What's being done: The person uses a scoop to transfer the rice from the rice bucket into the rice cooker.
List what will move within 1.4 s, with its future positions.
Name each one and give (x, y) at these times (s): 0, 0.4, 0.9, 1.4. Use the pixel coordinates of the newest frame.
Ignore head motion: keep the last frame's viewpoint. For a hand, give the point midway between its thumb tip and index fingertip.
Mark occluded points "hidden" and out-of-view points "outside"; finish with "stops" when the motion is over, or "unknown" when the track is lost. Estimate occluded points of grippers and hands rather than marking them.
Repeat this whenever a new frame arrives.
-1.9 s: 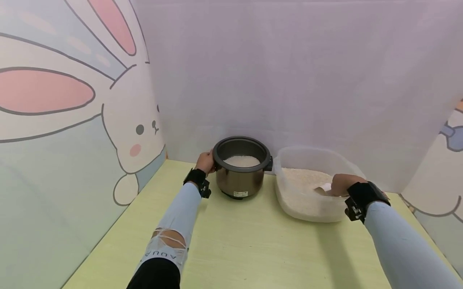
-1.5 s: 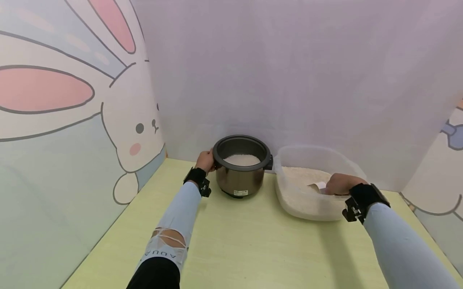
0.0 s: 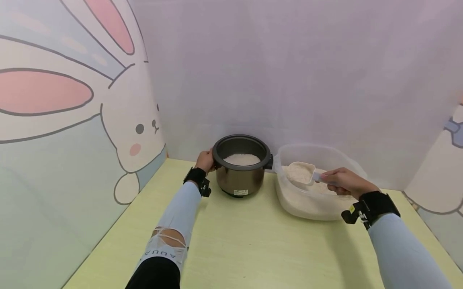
white plastic rice scoop: (306, 174) (311, 164) (310, 150) (294, 131)
right hand: (321, 178) (326, 170) (322, 157) (304, 139)

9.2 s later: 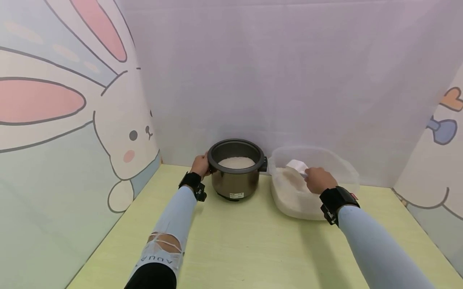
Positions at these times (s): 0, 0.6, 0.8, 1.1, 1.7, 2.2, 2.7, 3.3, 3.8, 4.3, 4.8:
white plastic rice scoop: (298, 168) (298, 177) (298, 178) (298, 179) (297, 180) (296, 181) (294, 182) (292, 179) (289, 175) (292, 172) (295, 171)
right hand: (308, 179) (309, 186) (308, 187) (308, 187) (307, 186) (306, 187) (300, 189) (299, 182) (301, 177) (304, 174) (307, 173)

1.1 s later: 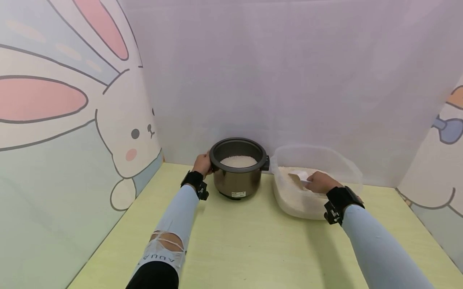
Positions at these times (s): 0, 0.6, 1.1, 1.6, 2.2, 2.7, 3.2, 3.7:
white plastic rice scoop: (300, 178) (299, 180) (298, 181) (297, 181) (294, 179) (292, 174) (294, 171) (298, 170)
right hand: (310, 186) (309, 186) (308, 187) (303, 188) (301, 182) (303, 176) (306, 174) (309, 173)

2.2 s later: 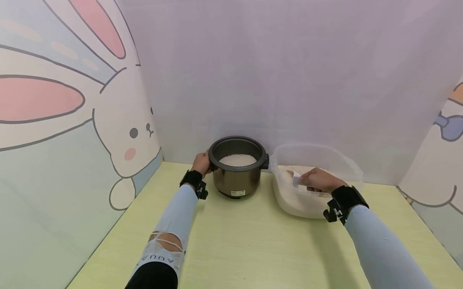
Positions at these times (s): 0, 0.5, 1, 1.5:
white plastic rice scoop: (294, 177) (291, 173) (294, 170) (297, 169)
right hand: (301, 180) (303, 175) (306, 172) (309, 171)

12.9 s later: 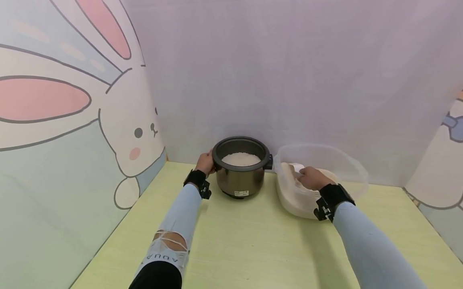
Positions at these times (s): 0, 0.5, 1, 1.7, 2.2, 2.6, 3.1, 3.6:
white plastic rice scoop: (296, 172) (293, 173) (291, 170) (293, 167) (294, 163) (296, 161) (302, 150) (299, 142)
right hand: (302, 178) (302, 176) (298, 172) (300, 169) (303, 165) (309, 161) (315, 155) (310, 147)

